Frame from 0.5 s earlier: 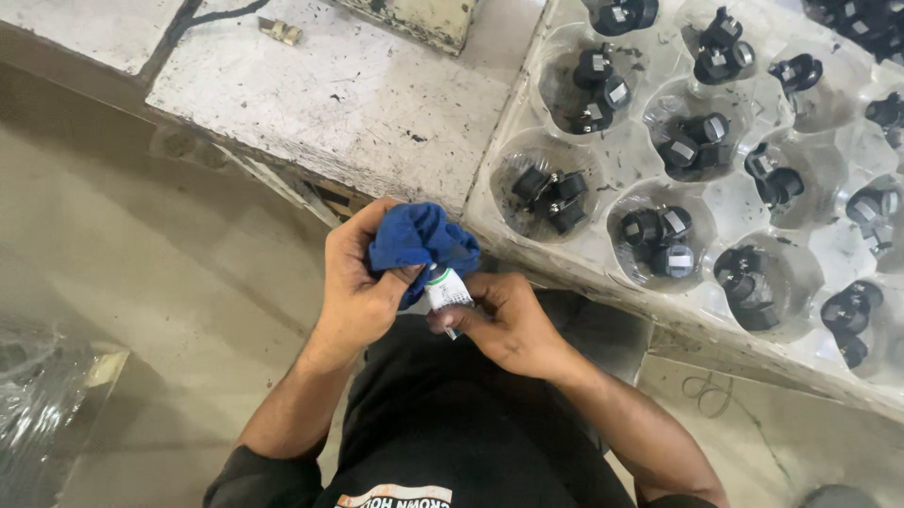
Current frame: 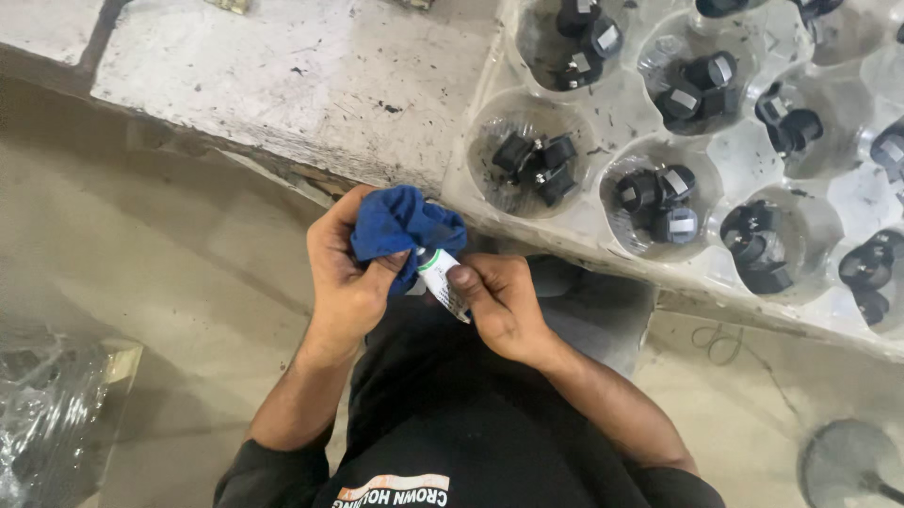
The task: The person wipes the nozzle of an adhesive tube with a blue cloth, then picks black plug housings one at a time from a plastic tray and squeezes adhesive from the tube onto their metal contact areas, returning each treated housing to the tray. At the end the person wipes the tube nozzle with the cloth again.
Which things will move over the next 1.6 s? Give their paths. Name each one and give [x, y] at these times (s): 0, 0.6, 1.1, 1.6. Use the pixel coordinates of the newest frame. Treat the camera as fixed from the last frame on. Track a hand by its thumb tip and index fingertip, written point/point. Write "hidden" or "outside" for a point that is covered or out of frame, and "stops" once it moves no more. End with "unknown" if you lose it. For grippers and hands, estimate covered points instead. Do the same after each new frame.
blue cloth: [405, 227] [384, 230] [367, 235] [359, 261]
white adhesive tube: [442, 281] [420, 283] [405, 296] [408, 321]
left hand: [411, 234]/[407, 210] [387, 235]/[384, 211] [370, 242]/[364, 223] [368, 271]/[366, 243]
right hand: [451, 268]/[436, 294] [411, 295]/[407, 302] [407, 297]/[386, 306] [428, 346]/[404, 359]

